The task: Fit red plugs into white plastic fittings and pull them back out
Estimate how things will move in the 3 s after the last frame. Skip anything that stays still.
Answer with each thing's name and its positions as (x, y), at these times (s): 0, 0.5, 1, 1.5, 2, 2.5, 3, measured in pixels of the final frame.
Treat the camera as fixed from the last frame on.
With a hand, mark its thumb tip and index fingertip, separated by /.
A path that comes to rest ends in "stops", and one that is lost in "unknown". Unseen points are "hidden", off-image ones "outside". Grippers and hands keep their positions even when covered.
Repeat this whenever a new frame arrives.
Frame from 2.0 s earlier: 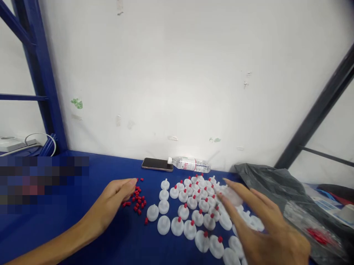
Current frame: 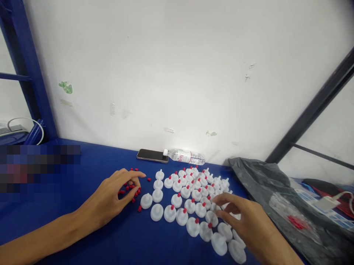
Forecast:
white plastic fitting: (206, 231) (206, 232) (210, 213) (169, 233) (152, 243) (199, 210) (214, 217)
small red plug: (210, 225) (211, 226) (219, 208) (159, 222) hidden hidden hidden
left hand: (134, 184)/(144, 176) (132, 185)/(140, 180) (138, 188)/(142, 188) (137, 217)/(150, 209) (141, 237)/(143, 245) unknown
right hand: (219, 211)/(211, 206) (213, 236)/(208, 232) (216, 209)/(216, 215) (159, 243)/(164, 199) (145, 257)/(148, 219) (196, 214)/(191, 202) (210, 208)/(210, 212)

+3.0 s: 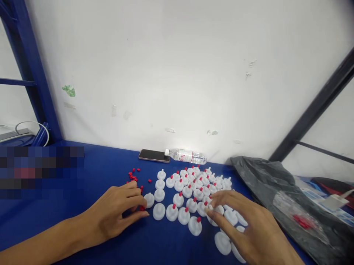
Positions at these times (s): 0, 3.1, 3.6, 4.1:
white plastic fitting: (202, 209) (148, 220) (156, 236) (249, 193)
left hand: (145, 207)/(144, 212) (143, 206)/(139, 229) (146, 216)/(144, 239) (140, 179)/(136, 185)
right hand: (211, 206)/(211, 210) outside/(154, 200) unknown

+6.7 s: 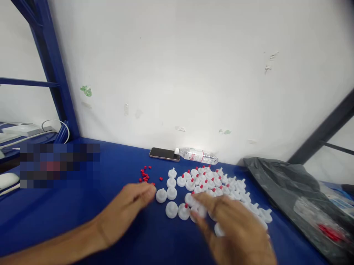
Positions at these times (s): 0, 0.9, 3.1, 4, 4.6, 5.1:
white plastic fitting: (196, 206) (206, 227) stops
white plastic fitting: hidden hidden (238, 188) (220, 203) stops
right hand: (195, 215)/(193, 200) (210, 223)/(204, 224) (230, 186)/(226, 180) (222, 199)/(218, 199) (229, 189)/(222, 184) (227, 198)/(217, 192)

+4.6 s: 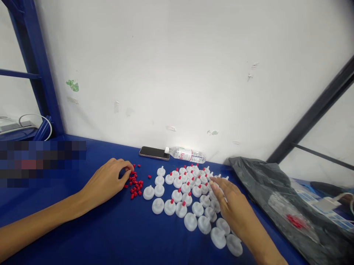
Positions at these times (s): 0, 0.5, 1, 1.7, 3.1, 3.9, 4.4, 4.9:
white plastic fitting: hidden hidden (213, 184) (166, 208) (202, 187) (215, 182) hidden hidden
left hand: (130, 169)/(132, 173) (130, 170)/(133, 171) (131, 165)/(136, 169) (141, 206)/(158, 199) (126, 153)/(109, 172) (136, 172)/(140, 171) (122, 164)/(125, 168) (123, 171)/(127, 174)
right hand: (213, 185)/(207, 181) (212, 195)/(203, 189) (211, 184)/(204, 173) (163, 215)/(158, 208) (198, 190)/(193, 181) (220, 180)/(216, 181) (211, 178)/(209, 182) (206, 184)/(205, 185)

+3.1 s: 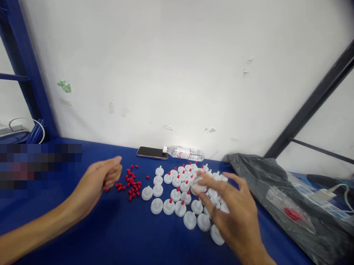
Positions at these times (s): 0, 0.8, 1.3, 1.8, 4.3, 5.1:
white plastic fitting: (199, 185) (213, 180) hidden hidden hidden hidden
left hand: (121, 154)/(104, 174) (133, 173)/(138, 172) (119, 165)/(122, 169) (121, 172)/(125, 175) (124, 169)/(127, 174) (125, 171)/(131, 174)
right hand: (196, 189)/(190, 180) (218, 178)/(214, 179) (209, 176)/(207, 180) (204, 182)/(204, 183) (204, 180)/(203, 183) (207, 178)/(200, 177)

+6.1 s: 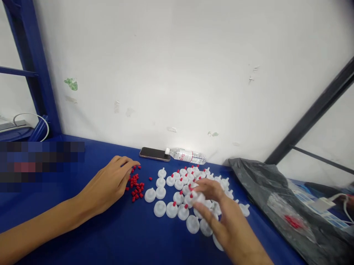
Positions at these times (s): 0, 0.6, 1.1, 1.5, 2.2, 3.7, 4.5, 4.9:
white plastic fitting: (197, 199) (160, 227) (217, 179) (205, 172) hidden hidden hidden hidden
white plastic fitting: hidden hidden hidden hidden hidden (148, 192) (146, 181) (226, 152)
small red plug: (190, 188) (147, 224) hidden hidden hidden hidden hidden hidden
left hand: (129, 172)/(140, 167) (147, 233)/(160, 238) unknown
right hand: (197, 202)/(195, 185) (150, 258)/(158, 193) (211, 190)/(209, 170) (207, 164)/(205, 166) (207, 171)/(204, 176) (142, 203)/(142, 167) (161, 184)/(142, 180) (222, 151)/(222, 146)

